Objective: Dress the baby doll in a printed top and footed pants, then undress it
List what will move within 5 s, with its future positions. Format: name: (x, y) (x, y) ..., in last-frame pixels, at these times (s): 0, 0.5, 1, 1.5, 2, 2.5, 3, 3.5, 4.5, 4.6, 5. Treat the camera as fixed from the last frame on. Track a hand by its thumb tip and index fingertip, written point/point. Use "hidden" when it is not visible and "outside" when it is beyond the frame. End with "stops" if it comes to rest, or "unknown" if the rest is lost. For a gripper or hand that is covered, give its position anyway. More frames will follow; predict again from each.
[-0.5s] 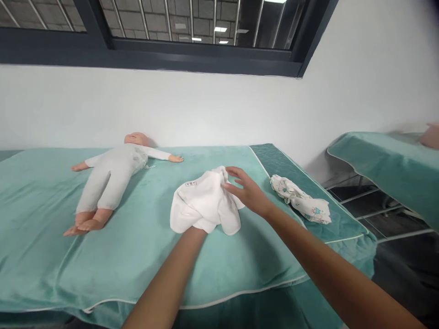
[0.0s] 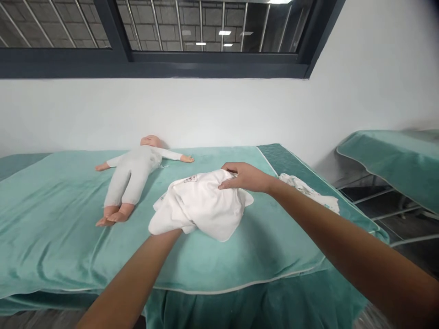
white printed baby top: (202, 203) (192, 190) (218, 215) (226, 201) (237, 175) (234, 194) (234, 205) (227, 204) (224, 199) (224, 199) (219, 188)
right hand: (220, 187)/(222, 180) (244, 168)/(246, 164) (252, 175)/(244, 168) (228, 180)/(234, 183) (281, 152)/(270, 143) (300, 165)/(286, 163) unknown

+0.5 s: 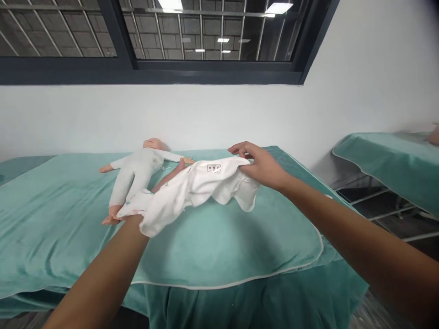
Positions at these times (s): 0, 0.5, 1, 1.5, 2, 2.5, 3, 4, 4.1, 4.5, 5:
white printed baby top: (195, 187) (219, 211) (227, 196) (236, 174) (234, 191) (234, 203) (228, 203) (224, 199) (225, 198) (220, 188) (219, 187)
right hand: (243, 167)/(245, 163) (250, 173)/(243, 166) (228, 177)/(233, 180) (277, 152)/(267, 144) (295, 164)/(282, 162) unknown

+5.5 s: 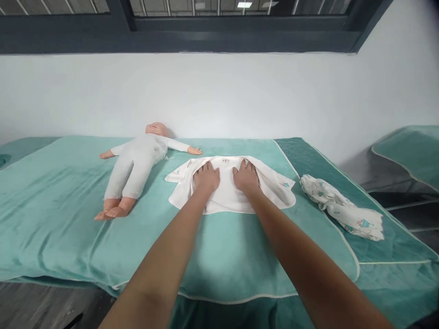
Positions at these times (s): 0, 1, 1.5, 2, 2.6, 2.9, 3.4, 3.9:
left hand: (217, 168)/(209, 162) (214, 170)/(205, 160) (215, 168)/(207, 164) (221, 178)/(212, 169) (217, 210)/(220, 202) (198, 220)/(208, 215) (200, 216)/(202, 220) (200, 212)/(202, 217)
right hand: (236, 168)/(246, 160) (235, 167)/(240, 158) (230, 167)/(238, 160) (229, 174)/(235, 165) (238, 206)/(235, 196) (253, 216)/(252, 221) (264, 195)/(264, 200) (283, 174)/(286, 171)

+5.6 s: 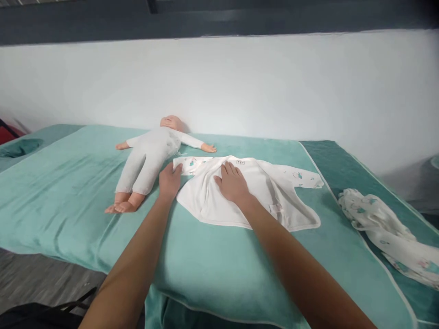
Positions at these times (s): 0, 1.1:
right hand: (217, 176)/(223, 165) (205, 215)/(204, 196)

